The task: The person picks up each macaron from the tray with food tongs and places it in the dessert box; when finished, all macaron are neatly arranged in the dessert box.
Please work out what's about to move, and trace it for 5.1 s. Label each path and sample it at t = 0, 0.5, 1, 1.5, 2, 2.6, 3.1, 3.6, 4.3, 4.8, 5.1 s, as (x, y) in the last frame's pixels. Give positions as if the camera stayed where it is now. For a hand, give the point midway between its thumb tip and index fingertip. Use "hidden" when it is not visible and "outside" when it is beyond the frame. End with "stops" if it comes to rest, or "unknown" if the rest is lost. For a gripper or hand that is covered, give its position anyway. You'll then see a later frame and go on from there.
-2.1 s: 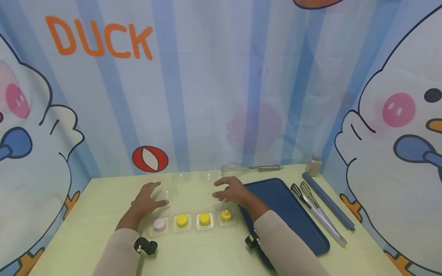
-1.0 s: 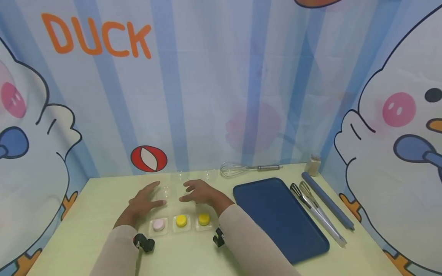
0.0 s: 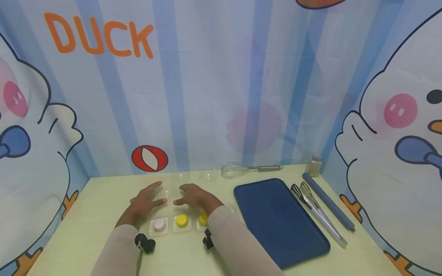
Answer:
clear plastic dessert box lid: (167, 192) (168, 193) (169, 191) (174, 188) (183, 191) (191, 200) (198, 204) (200, 207) stops
left hand: (169, 187) (169, 187) (169, 185) (174, 183) (182, 186) (192, 193) (199, 199) (201, 201) (197, 198) stops
right hand: (180, 190) (179, 191) (180, 190) (185, 186) (194, 191) (201, 197) (207, 197) (206, 201) (206, 200) stops

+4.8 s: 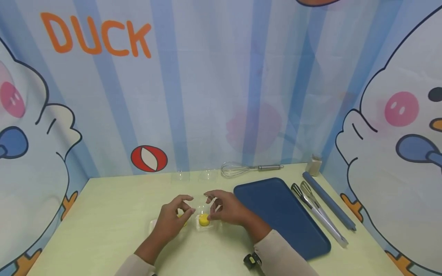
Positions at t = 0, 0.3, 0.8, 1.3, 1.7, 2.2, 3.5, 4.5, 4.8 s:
clear plastic dessert box lid: (202, 205) (201, 204) (202, 205) (202, 204) (202, 204) (202, 205) (204, 211) (205, 217) (205, 217)
left hand: (196, 199) (195, 199) (196, 200) (196, 200) (197, 197) (198, 197) (200, 206) (202, 212) (202, 213)
right hand: (206, 200) (209, 199) (211, 201) (211, 199) (211, 198) (211, 197) (209, 203) (211, 211) (211, 211)

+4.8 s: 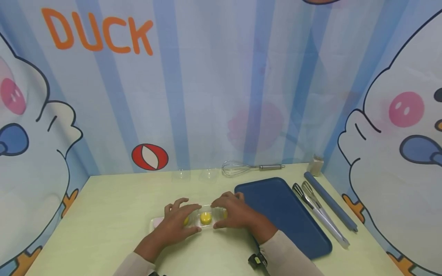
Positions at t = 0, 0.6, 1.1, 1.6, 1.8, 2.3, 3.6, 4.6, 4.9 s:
clear plastic dessert box lid: (209, 173) (209, 173) (209, 173) (209, 173) (209, 173) (209, 173) (209, 176) (209, 179) (206, 184)
left hand: (202, 212) (202, 212) (199, 202) (198, 184) (198, 181) (202, 177) (205, 175) (204, 173) (203, 179)
right hand: (212, 210) (213, 210) (213, 202) (213, 188) (215, 183) (217, 177) (215, 174) (217, 179) (215, 184)

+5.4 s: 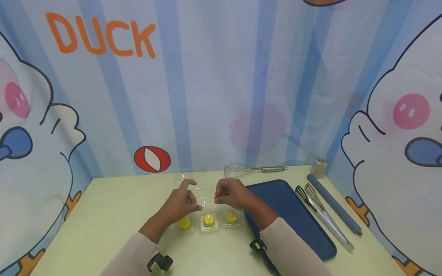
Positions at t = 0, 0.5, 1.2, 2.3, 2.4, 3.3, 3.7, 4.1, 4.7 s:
clear plastic dessert box lid: (205, 195) (202, 204) (201, 204) (191, 212) (188, 214) (185, 221) stops
left hand: (201, 191) (200, 200) (200, 197) (191, 208) (189, 209) (188, 214) stops
right hand: (216, 194) (207, 199) (207, 201) (195, 206) (194, 207) (192, 213) stops

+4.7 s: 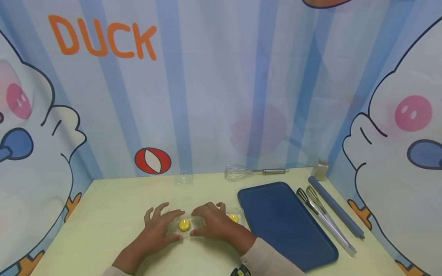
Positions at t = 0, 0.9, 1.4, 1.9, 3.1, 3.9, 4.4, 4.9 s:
left hand: (186, 218) (180, 203) (178, 190) (176, 187) (180, 179) (182, 181) (182, 182) (181, 185)
right hand: (193, 218) (193, 205) (193, 193) (199, 181) (192, 178) stops

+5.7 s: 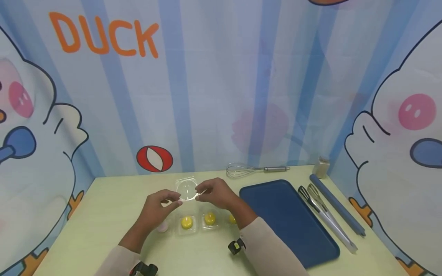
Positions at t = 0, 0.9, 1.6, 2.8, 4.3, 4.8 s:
clear plastic dessert box lid: (187, 189) (190, 199) (189, 203) (180, 210) (161, 224) (162, 224)
left hand: (184, 195) (184, 195) (187, 195) (183, 203) (163, 217) (164, 218)
right hand: (197, 190) (202, 198) (198, 198) (187, 203) (170, 216) (170, 217)

